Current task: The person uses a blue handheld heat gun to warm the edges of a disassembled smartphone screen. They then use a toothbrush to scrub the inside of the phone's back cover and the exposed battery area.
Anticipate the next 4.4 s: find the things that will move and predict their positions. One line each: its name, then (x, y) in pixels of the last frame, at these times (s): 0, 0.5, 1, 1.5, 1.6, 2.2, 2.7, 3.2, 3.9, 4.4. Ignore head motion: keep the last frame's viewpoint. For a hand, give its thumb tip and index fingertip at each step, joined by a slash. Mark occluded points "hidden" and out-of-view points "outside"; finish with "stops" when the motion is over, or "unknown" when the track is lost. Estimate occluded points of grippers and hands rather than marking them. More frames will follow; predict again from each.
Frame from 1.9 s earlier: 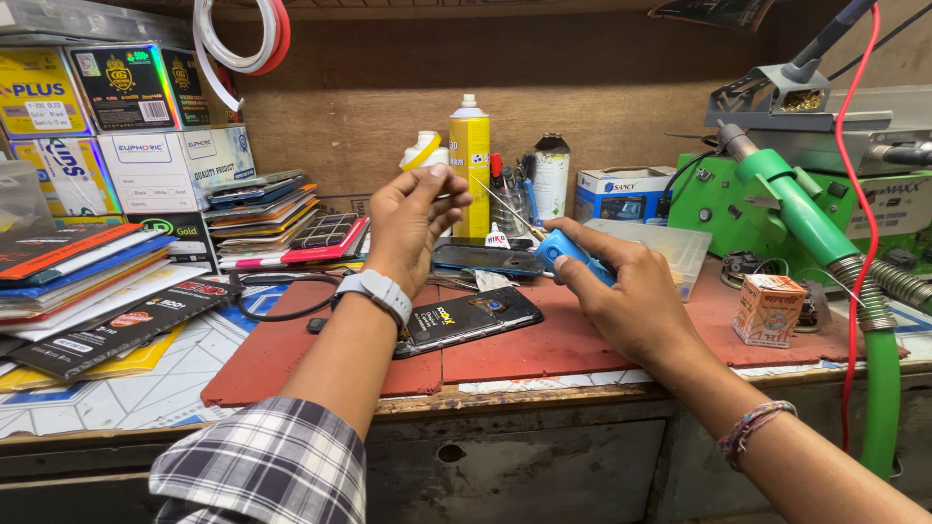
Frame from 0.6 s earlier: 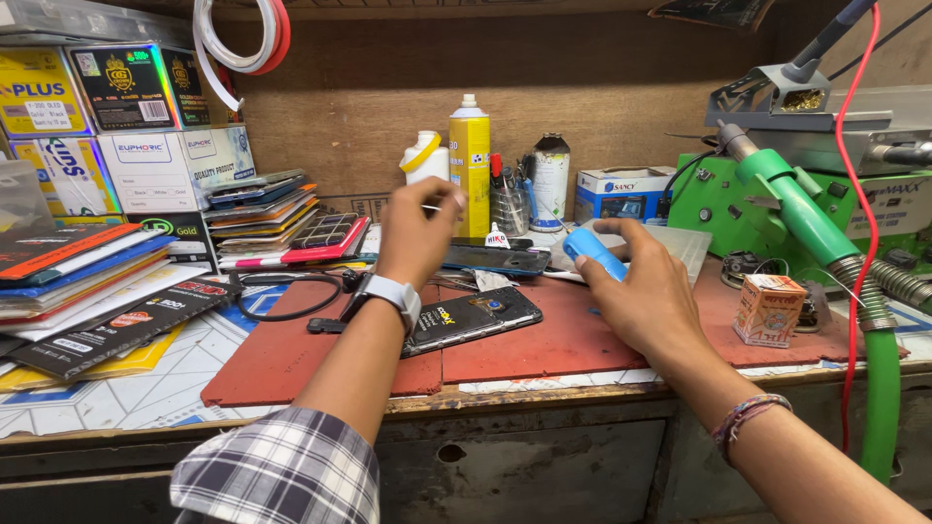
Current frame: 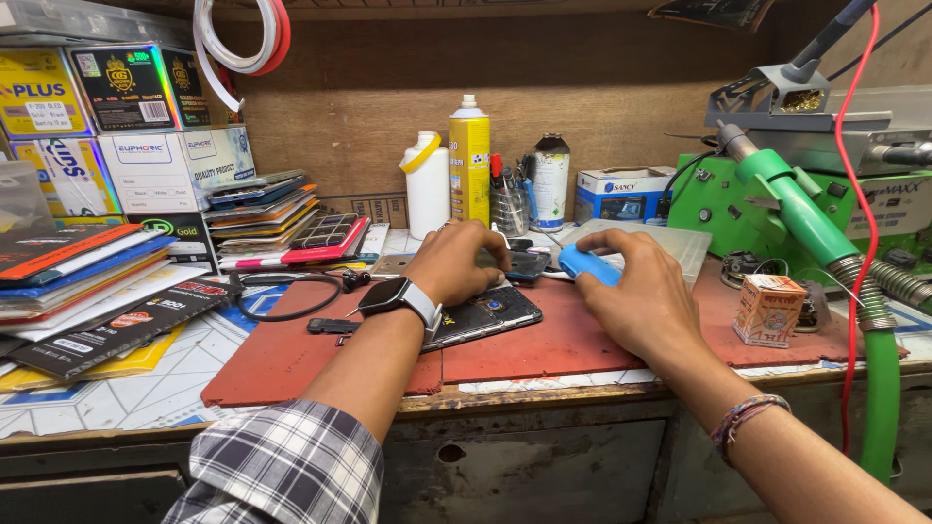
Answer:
blue handheld electric tool: (591, 268) (586, 281) (587, 280) (604, 291) stops
dark blue phone back cover: (505, 263) (480, 195) (494, 268) (477, 268) stops
left hand: (496, 279)/(500, 267) (466, 196)/(459, 190) (478, 253)/(478, 247) (472, 220)/(474, 217) (458, 206)/(462, 205) (459, 209)/(462, 208) (477, 223)/(481, 220) (481, 228)/(485, 225) (470, 216)/(474, 209) (466, 218)/(472, 209)
right hand: (581, 277)/(587, 252) (573, 292)/(574, 273) (573, 269)/(572, 253) (559, 248)/(555, 240) (543, 250)/(540, 241) (539, 262)/(536, 256) (542, 263)/(539, 258) (540, 259)/(540, 252) (530, 255)/(533, 244) (524, 244)/(525, 236)

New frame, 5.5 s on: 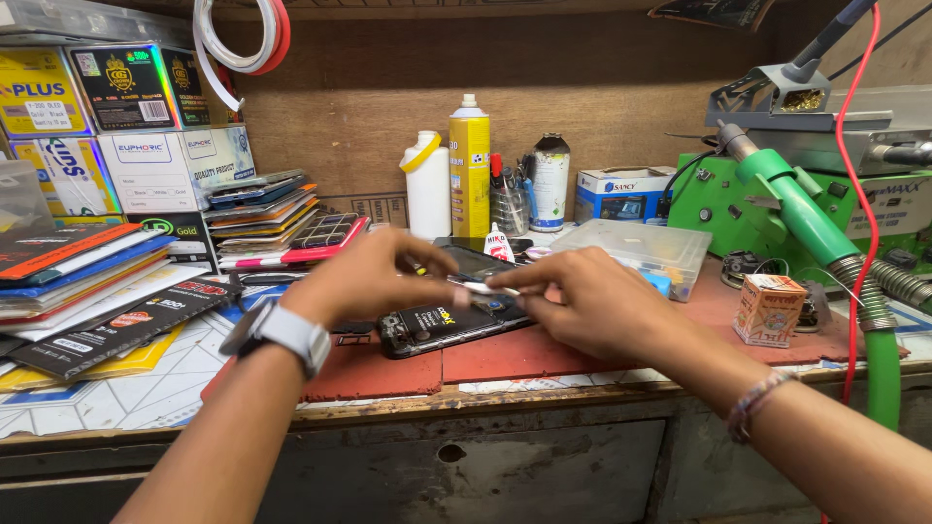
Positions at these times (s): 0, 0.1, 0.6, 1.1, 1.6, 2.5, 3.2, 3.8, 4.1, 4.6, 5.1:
white and red toothbrush: (517, 294) (529, 298) (545, 307) (526, 318) (522, 310) (475, 311) (504, 293) (525, 312) (534, 316) (543, 331) (520, 337)
left hand: (457, 301)/(447, 276) (464, 343)/(452, 296) (465, 346)/(449, 300) (456, 352)/(434, 300) (448, 349)/(441, 297) (364, 260)/(393, 270) (375, 280)/(397, 278) (391, 286)/(404, 285) (392, 282)/(405, 282) (397, 287)/(410, 290) (402, 291)/(417, 293)
right hand: (521, 301)/(488, 279) (541, 305)/(516, 286) (547, 318)/(520, 295) (519, 329)/(485, 303) (516, 319)/(482, 298) (464, 321)/(444, 298) (505, 301)/(485, 286) (524, 319)/(499, 296) (529, 326)/(505, 307) (514, 337)/(500, 317) (494, 349)/(488, 328)

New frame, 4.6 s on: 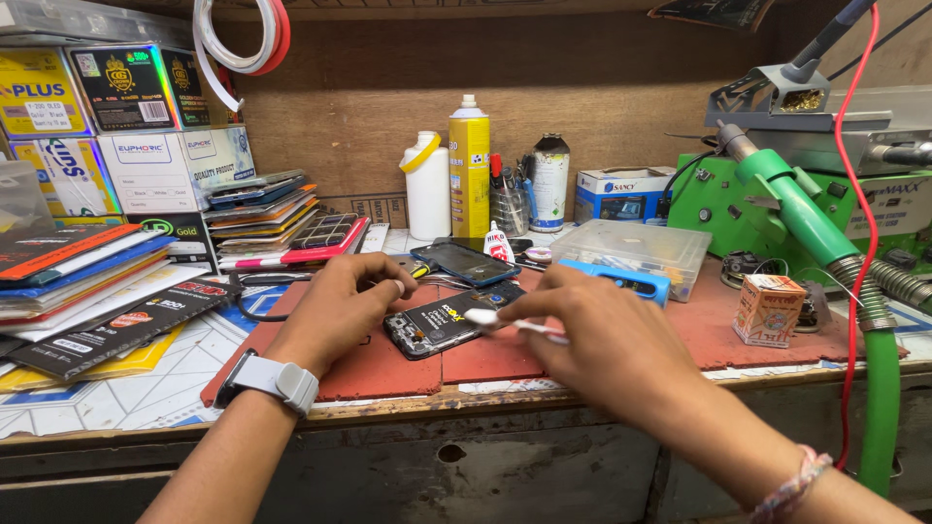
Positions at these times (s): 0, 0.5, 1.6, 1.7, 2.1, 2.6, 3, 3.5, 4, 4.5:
white and red toothbrush: (542, 332) (519, 338) (503, 314) (503, 316) (484, 296) (489, 295) (493, 299) (499, 305) (510, 309) (535, 273)
left hand: (396, 288)/(409, 291) (401, 292)/(416, 294) (409, 301)/(424, 298) (421, 300)/(431, 293) (442, 295)/(447, 276) (425, 264)/(436, 277) (435, 285)/(440, 288) (437, 291)/(440, 294) (441, 283)/(440, 298) (468, 258)/(434, 262)
right hand: (513, 338)/(499, 318) (493, 350)/(487, 329) (496, 324)/(482, 299) (499, 323)/(484, 299) (482, 300)/(470, 282) (486, 294)/(477, 301) (490, 299)/(485, 307) (486, 304)/(484, 303) (488, 312)/(480, 300) (536, 271)/(525, 256)

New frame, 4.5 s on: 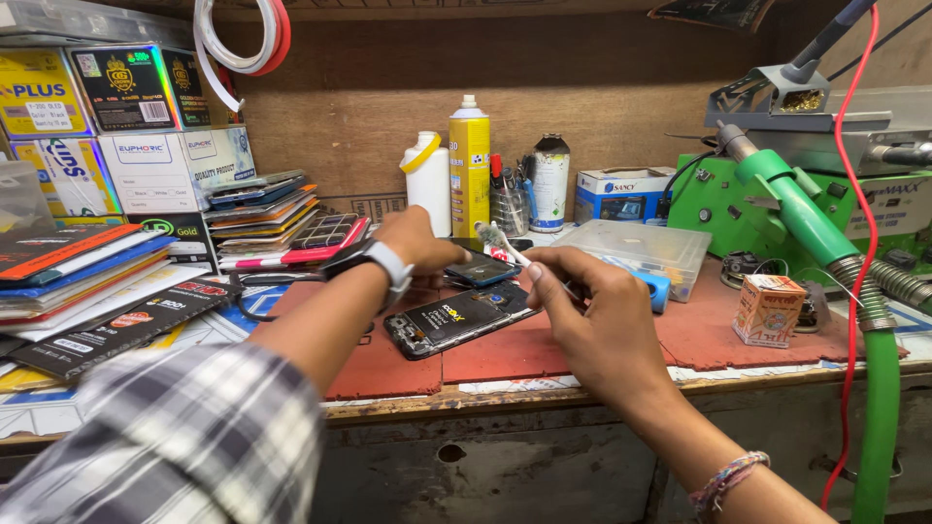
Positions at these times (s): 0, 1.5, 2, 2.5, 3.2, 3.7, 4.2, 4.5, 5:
dark blue phone back cover: (475, 266) (480, 250) (475, 254) (454, 243) stops
white and red toothbrush: (534, 272) (563, 213) (551, 214) (526, 251) (540, 244) (550, 218) (522, 237) (560, 213) (527, 227)
left hand: (468, 257)/(434, 261) (443, 229)/(461, 243) (434, 232)/(449, 245) (408, 223)/(430, 238) (406, 221)/(427, 234) (405, 218)/(426, 228) (409, 221)/(432, 235) (405, 219)/(426, 231) (404, 217)/(425, 230)
right hand: (535, 269)/(525, 255) (534, 236)/(553, 195) (529, 229)/(535, 201) (524, 260)/(513, 242) (534, 263)/(517, 242) (542, 234)/(527, 221) (527, 250)/(507, 244) (554, 230)/(540, 219) (521, 244)/(507, 229)

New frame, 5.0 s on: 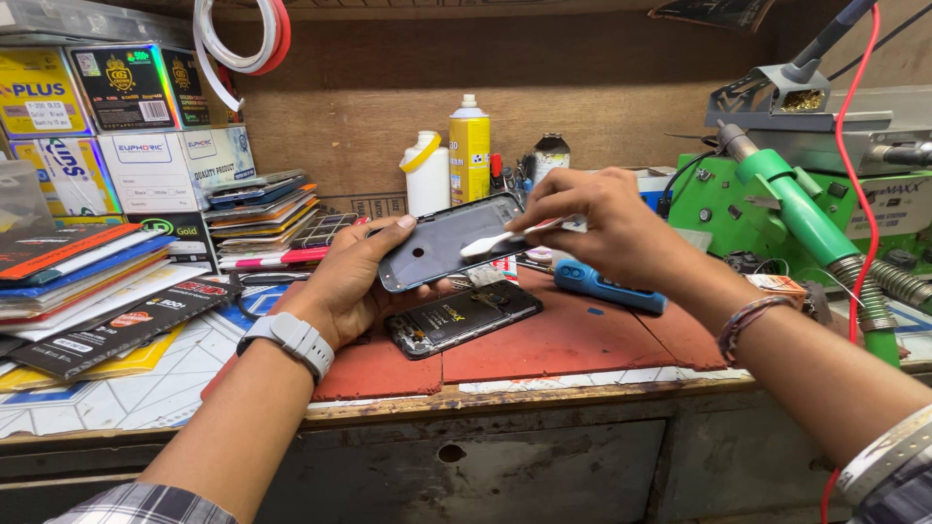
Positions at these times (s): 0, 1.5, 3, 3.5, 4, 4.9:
dark blue phone back cover: (453, 242) (435, 259) (454, 245) (457, 249) (449, 242) (425, 226)
white and red toothbrush: (532, 229) (454, 256) (556, 215) (556, 209) (565, 226) (537, 249)
left hand: (407, 219)/(429, 231) (412, 220)/(439, 234) (404, 221)/(427, 235) (406, 222)/(429, 234) (398, 220)/(419, 231) (376, 209)/(400, 217)
right hand: (525, 245)/(511, 231) (458, 273)/(439, 264) (537, 227)/(527, 209) (543, 219)/(531, 208) (558, 236)/(550, 220) (542, 250)/(528, 236)

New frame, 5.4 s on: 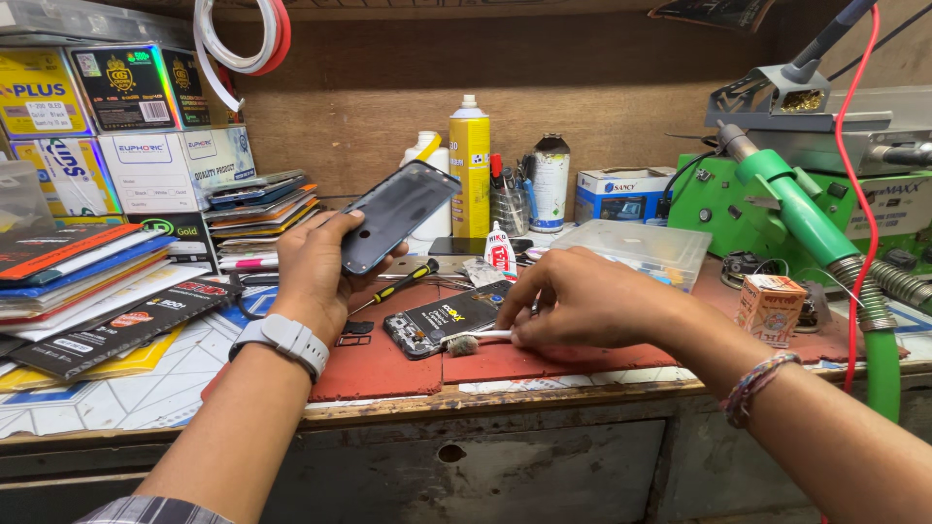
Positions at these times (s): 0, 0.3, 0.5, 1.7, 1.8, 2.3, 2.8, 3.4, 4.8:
dark blue phone back cover: (398, 217) (438, 237) (459, 254) hidden hidden hidden hidden hidden hidden
small round white container: (537, 253) (537, 253) (537, 253) (537, 253) (537, 253) (539, 252) (534, 242) (525, 229) (537, 255)
left hand: (357, 214)/(372, 216) (392, 221)/(406, 229) (415, 230)/(428, 242) (405, 222)/(420, 228) stops
right hand: (520, 338)/(506, 327) (527, 219)/(532, 199) (524, 226)/(520, 214) (563, 233)/(565, 227) (544, 238)/(540, 230) (544, 259)/(540, 249) (537, 235)/(537, 231) (535, 222)/(534, 216) (519, 248)/(512, 236)

